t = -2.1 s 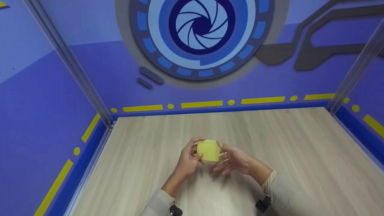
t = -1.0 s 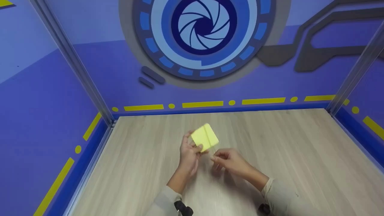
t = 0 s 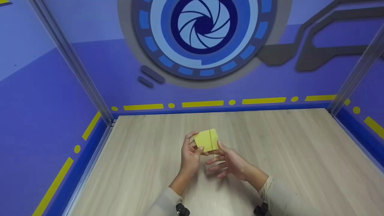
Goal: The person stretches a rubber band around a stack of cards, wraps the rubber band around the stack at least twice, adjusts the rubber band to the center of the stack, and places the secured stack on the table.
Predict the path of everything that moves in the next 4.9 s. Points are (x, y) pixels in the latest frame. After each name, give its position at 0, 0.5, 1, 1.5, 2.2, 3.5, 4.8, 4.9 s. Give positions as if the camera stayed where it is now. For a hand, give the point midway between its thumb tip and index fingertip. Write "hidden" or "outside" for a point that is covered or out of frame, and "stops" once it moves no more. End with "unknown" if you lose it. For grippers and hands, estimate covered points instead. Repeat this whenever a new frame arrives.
stack of yellow cards: (206, 140) (210, 149) (210, 154) (210, 154) (210, 157) (208, 141) (212, 148) (212, 149)
thin brown rubber band: (211, 140) (216, 149) (217, 155) (216, 155) (216, 160) (214, 137) (219, 148) (220, 148)
left hand: (202, 142) (207, 147) (208, 151) (206, 151) (207, 154) (202, 143) (209, 148) (210, 147)
right hand: (214, 149) (216, 151) (214, 155) (214, 155) (212, 160) (221, 145) (222, 142) (222, 141)

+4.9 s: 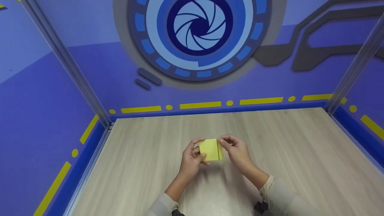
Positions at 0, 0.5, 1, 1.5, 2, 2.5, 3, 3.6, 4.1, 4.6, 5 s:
stack of yellow cards: (211, 150) (210, 149) (212, 150) (210, 147) (208, 142) (209, 141) (210, 146) (215, 150) (215, 147) (211, 142) (211, 142)
thin brown rubber band: (218, 149) (217, 149) (219, 152) (216, 146) (214, 141) (213, 140) (215, 146) (218, 152) (218, 148) (213, 142) (212, 141)
left hand: (208, 148) (207, 148) (209, 148) (206, 145) (203, 142) (204, 141) (207, 144) (211, 146) (211, 145) (206, 141) (205, 141)
right hand: (220, 142) (220, 143) (219, 145) (220, 149) (218, 153) (215, 152) (219, 142) (217, 143) (218, 141) (219, 152) (217, 153)

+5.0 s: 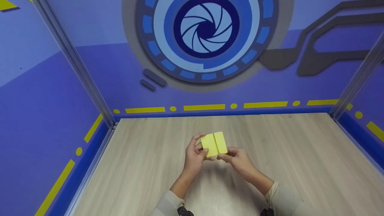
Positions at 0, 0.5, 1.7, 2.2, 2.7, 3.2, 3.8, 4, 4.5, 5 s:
stack of yellow cards: (214, 144) (216, 142) (218, 152) (219, 154) (218, 151) (216, 152) (216, 159) (218, 158) (217, 151) (217, 149)
thin brown rubber band: (216, 143) (217, 142) (220, 152) (220, 155) (218, 151) (217, 152) (217, 159) (218, 158) (217, 151) (217, 149)
left hand: (208, 143) (210, 143) (214, 150) (216, 150) (212, 148) (211, 150) (215, 163) (214, 162) (213, 155) (213, 153)
right hand: (220, 156) (217, 156) (222, 146) (217, 146) (220, 143) (227, 156) (226, 170) (227, 167) (227, 160) (226, 153)

